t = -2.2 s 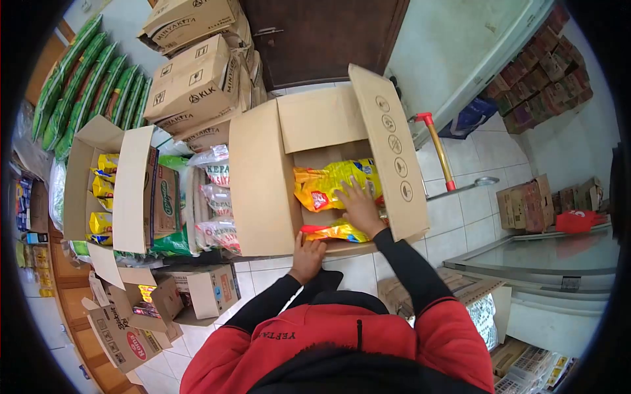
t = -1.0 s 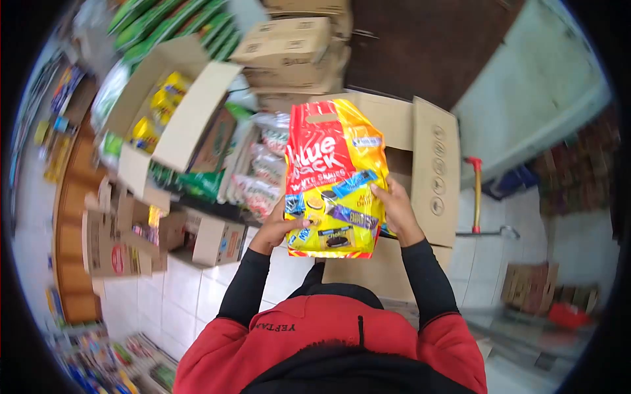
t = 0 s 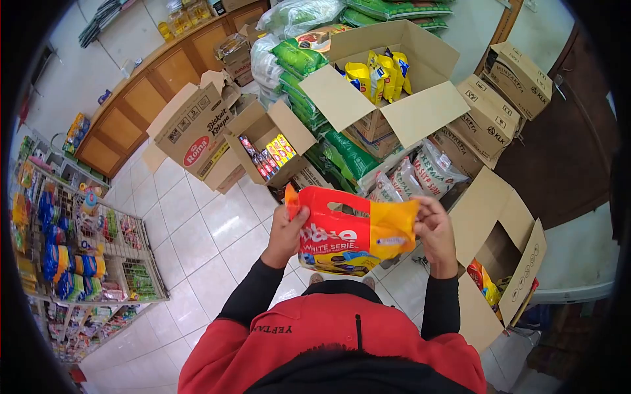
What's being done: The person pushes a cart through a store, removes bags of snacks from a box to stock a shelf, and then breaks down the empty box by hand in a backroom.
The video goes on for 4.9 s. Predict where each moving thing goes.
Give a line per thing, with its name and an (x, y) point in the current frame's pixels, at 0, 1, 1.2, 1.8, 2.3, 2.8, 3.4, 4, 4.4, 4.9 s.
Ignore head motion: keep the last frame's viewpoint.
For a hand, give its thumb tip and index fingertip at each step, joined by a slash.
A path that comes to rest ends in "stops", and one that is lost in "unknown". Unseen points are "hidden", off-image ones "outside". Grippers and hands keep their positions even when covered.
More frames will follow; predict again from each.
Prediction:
red and yellow Value Pack snack bag: (352, 230) (406, 61) (395, 91) (414, 64) (423, 27) (422, 53) (422, 63) (417, 73) (416, 80) (421, 78)
left hand: (307, 203)/(316, 204) (355, 66)/(342, 53) (375, 81)/(371, 68) (381, 44)/(380, 42) (399, 54)/(398, 55) (395, 58)/(395, 59) (389, 61)/(391, 59) (388, 62)/(389, 58) (391, 62)/(391, 60) (392, 64)/(394, 62)
right hand: (413, 227)/(411, 198) (420, 55)/(414, 50) (399, 84)/(395, 84) (433, 56)/(429, 54) (443, 33)/(442, 30) (426, 48)/(426, 49) (418, 58)/(420, 59) (413, 60)/(414, 62) (406, 63)/(406, 63) (399, 58)/(402, 57)

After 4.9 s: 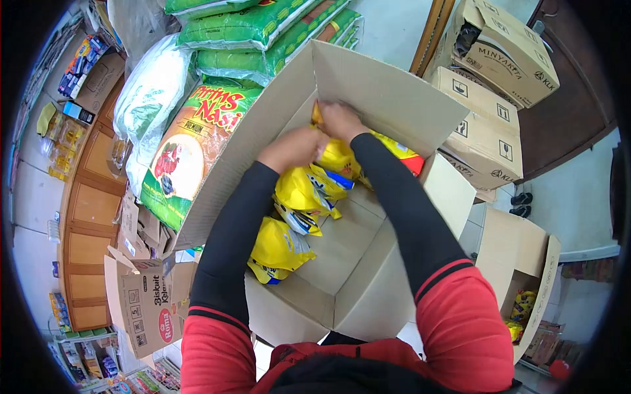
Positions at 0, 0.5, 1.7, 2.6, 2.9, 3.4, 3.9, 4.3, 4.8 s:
red and yellow Value Pack snack bag: hidden hidden (552, 327) outside (418, 346) (437, 281) (337, 353) stops
yellow and blue snack pouch: (335, 164) (333, 154) (326, 147) stops
left hand: (314, 156)/(316, 152) (316, 144)/(315, 140) (514, 357)/(518, 346) (320, 344)/(272, 326) (357, 296)/(355, 246) (374, 308)/(367, 256) (380, 295)/(379, 261) (384, 295)/(385, 262) (382, 294)/(373, 261)
right hand: (320, 122)/(324, 112) (389, 163)/(381, 142) (539, 324)/(539, 322) (557, 261)/(568, 221) (546, 281)/(551, 263) (537, 311)/(539, 306) (524, 314)/(535, 317) (521, 305)/(532, 300) (554, 308)/(558, 294)

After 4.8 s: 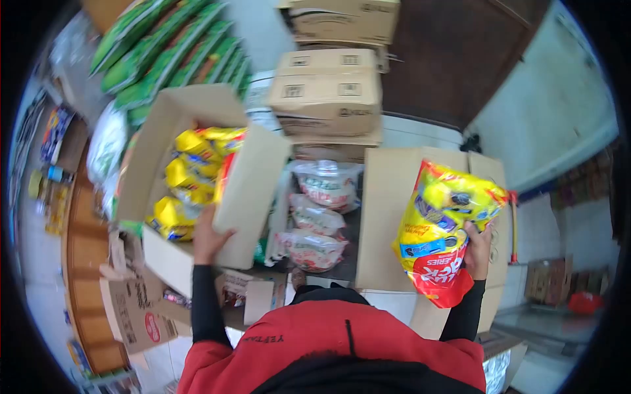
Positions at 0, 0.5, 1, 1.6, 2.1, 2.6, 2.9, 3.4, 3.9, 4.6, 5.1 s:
red and yellow Value Pack snack bag: (446, 231) (179, 195) (127, 175) (177, 206) (173, 208) (171, 191) (174, 196) (182, 191) (146, 187) stops
Goriorio cardboard box with red lettering: (202, 177) (202, 177) (202, 177) (202, 177) (202, 177) (202, 177) (202, 177) (202, 177) (202, 177) (188, 185) (188, 179)
left hand: (233, 232)/(213, 204) (229, 240)/(212, 215) (215, 251)/(198, 226) (172, 222)/(182, 217) (174, 234)/(168, 228) (177, 221)/(166, 208) (185, 231)/(177, 224) (160, 243)/(153, 235) (167, 280)/(152, 273) (132, 221)/(110, 197) (133, 204)/(117, 181)
right hand: (462, 222)/(467, 204) (190, 158)/(199, 152) (154, 162)/(142, 147) (205, 192)/(221, 184) (206, 178)/(218, 162) (207, 163)/(216, 149) (209, 169)/(200, 165) (191, 210)/(185, 210) (245, 194)/(258, 175) (245, 211)/(251, 195) (232, 206)/(237, 188)

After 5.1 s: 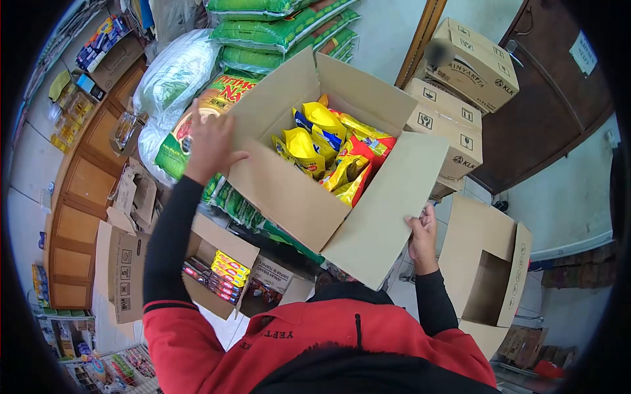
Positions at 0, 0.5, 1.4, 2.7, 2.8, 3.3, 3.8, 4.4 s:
Goriorio cardboard box with red lettering: (330, 163) (319, 147) (312, 157) (323, 169) (324, 171) (326, 175) (316, 168) (315, 159)
left hand: (250, 164)/(236, 122) (294, 152)/(273, 128) (301, 199)/(269, 146) (345, 231)/(347, 205) (295, 177)/(282, 148) (281, 203)/(276, 197) (268, 183)/(250, 161) (271, 185)/(258, 164)
right hand: (407, 217)/(412, 200) (355, 176)/(375, 129) (397, 105)/(400, 99) (371, 181)/(367, 155) (368, 189)/(368, 162) (379, 200)/(394, 163) (317, 256)/(314, 210) (338, 243)/(331, 203)

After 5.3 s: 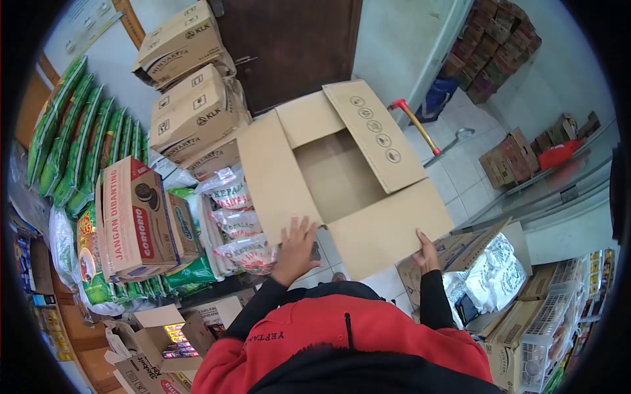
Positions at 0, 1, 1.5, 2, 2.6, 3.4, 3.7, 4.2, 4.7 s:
Value Pack cardboard box: (340, 177) outside (357, 354) (353, 343) (353, 339) (353, 373) (362, 381) (361, 380) (350, 367)
strip of packing tape: hidden hidden hidden hidden (357, 362) (356, 393) outside hidden outside
left hand: (314, 251)/(309, 223) (285, 380)/(281, 368) (340, 360)/(326, 346) (346, 366)/(340, 344) (346, 363)/(340, 342) (316, 362)/(308, 344) (353, 379)/(344, 353) (362, 386)/(351, 355) (359, 369)/(342, 353)
right hand: (417, 231)/(417, 229) (415, 373)/(425, 356) (381, 361)/(386, 353) (371, 357)/(374, 353) (357, 363)/(358, 362) outside outside unknown

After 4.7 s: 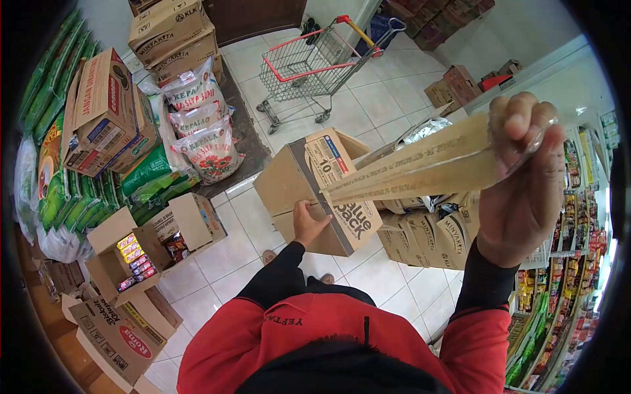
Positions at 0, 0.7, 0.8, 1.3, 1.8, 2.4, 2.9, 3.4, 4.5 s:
Value Pack cardboard box: (320, 192) (346, 203) (349, 209) (365, 211) (364, 221) (323, 292) (295, 332) (234, 388) hidden
strip of packing tape: (424, 164) (485, 193) (471, 183) (448, 176) (408, 223) hidden hidden hidden hidden
left hand: (331, 220)/(308, 200) (341, 209)/(331, 207) (347, 217)/(336, 214) (341, 250)/(340, 249) (380, 263)/(385, 261) (386, 338)/(387, 337) (292, 349)/(277, 341) (225, 393)/(221, 390) outside
right hand: (556, 136)/(525, 147) (566, 167)/(552, 175) (546, 150)/(535, 152) (498, 157)/(498, 153) (388, 208)/(388, 205) (324, 284)/(325, 270) (309, 351)/(311, 340) outside unknown

